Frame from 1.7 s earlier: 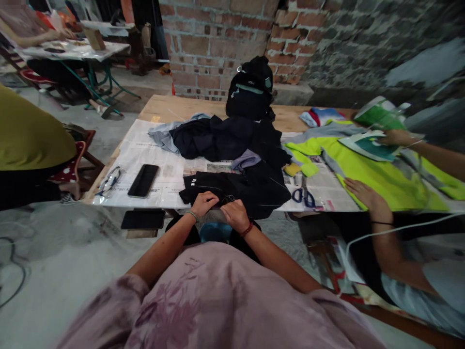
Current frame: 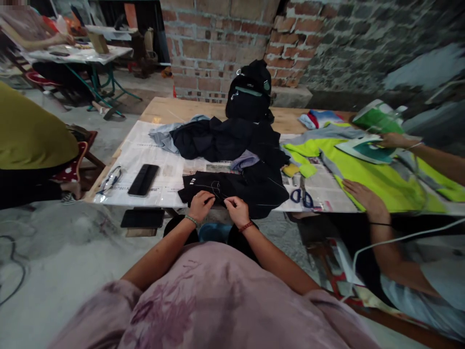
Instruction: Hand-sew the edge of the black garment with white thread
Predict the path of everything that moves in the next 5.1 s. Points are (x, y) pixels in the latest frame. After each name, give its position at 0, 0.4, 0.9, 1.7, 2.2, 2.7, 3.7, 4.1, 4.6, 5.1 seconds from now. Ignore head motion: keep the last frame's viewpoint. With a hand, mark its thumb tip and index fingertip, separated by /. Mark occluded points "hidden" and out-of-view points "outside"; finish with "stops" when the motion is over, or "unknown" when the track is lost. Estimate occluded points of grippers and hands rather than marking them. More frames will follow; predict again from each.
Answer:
right hand: (226, 200)/(225, 203) (226, 201)/(225, 204) (224, 202)/(223, 206) (221, 202)/(221, 206) (224, 201)/(222, 205) (223, 199)/(223, 203) (223, 201)/(221, 205) (225, 198)/(224, 200) (224, 186)/(228, 189) (223, 180)/(224, 184)

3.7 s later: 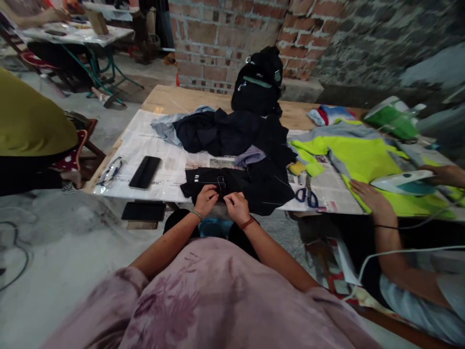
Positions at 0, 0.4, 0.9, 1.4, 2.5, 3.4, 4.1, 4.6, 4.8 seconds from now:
needle with white thread: (222, 193) (224, 192) (221, 190) (221, 189) (243, 178) (238, 194) (240, 194) (245, 191) (251, 197)
left hand: (216, 194)/(218, 197) (217, 196)/(218, 196) (219, 196)/(220, 191) (219, 197)/(221, 196) (216, 197)/(220, 194) (193, 199)/(196, 200) (179, 193)/(186, 192) (219, 200)/(222, 192) (218, 198)/(220, 198)
right hand: (225, 197)/(224, 201) (228, 194)/(227, 195) (228, 182)/(231, 184) (227, 175)/(228, 179) (259, 155)/(255, 154) (267, 190)/(264, 189) (269, 189)/(266, 189) (272, 190)/(270, 190) (283, 192)/(281, 193)

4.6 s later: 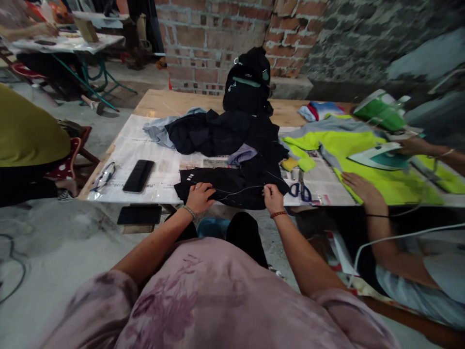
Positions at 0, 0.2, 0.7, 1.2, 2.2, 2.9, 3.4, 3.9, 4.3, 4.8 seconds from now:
needle with white thread: (240, 190) (245, 196) (240, 218) (239, 204) (242, 205) (262, 206) (246, 208) (219, 202) stops
left hand: (214, 200)/(216, 193) (213, 198)/(215, 198) (210, 198)/(212, 198) (209, 201)/(209, 201) (212, 203)/(217, 202) (214, 197)/(215, 198) (214, 197)/(213, 200) (213, 196)/(213, 198) stops
right hand: (266, 188)/(264, 188) (275, 189)/(274, 190) (260, 223)/(259, 224) (259, 203)/(261, 205) (263, 201)/(266, 202) (316, 212)/(313, 215) (265, 224)/(262, 225) (218, 207)/(216, 208) (219, 205)/(216, 206) (219, 203)/(216, 203)

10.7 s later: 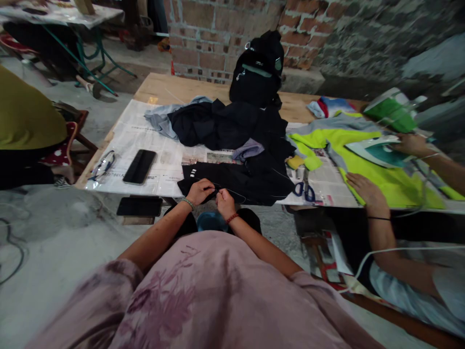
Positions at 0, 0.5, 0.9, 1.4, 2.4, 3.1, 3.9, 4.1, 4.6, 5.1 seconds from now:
needle with white thread: (219, 191) (218, 191) (218, 192) (218, 192) (216, 186) stops
right hand: (218, 193)/(217, 196) (218, 194)/(216, 194) (217, 196)/(216, 199) (219, 197)/(215, 197) (216, 186)/(216, 187) (217, 181)/(217, 181) (218, 182)/(219, 180) (219, 179)/(219, 179) (216, 181)/(216, 181) (218, 178)/(218, 179)

